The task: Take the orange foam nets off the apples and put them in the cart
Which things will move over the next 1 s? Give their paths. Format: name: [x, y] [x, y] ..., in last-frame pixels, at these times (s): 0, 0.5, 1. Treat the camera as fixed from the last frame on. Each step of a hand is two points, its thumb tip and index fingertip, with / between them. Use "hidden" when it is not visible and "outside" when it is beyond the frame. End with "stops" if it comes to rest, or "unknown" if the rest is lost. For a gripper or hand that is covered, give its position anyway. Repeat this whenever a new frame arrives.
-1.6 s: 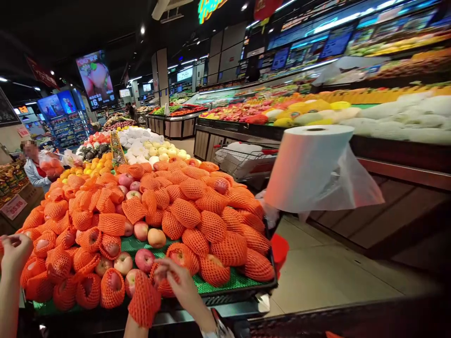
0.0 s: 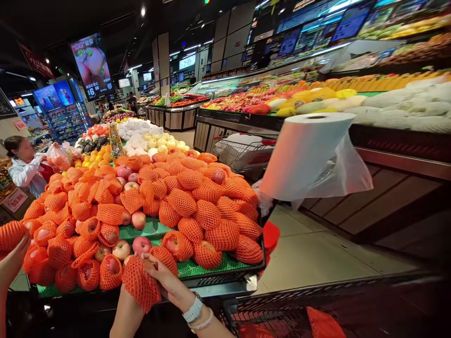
apple in orange foam net: [141, 282] [144, 283] [152, 277]
right hand: [145, 268]/[139, 256] [143, 271]/[142, 260] [162, 261]/[163, 268]

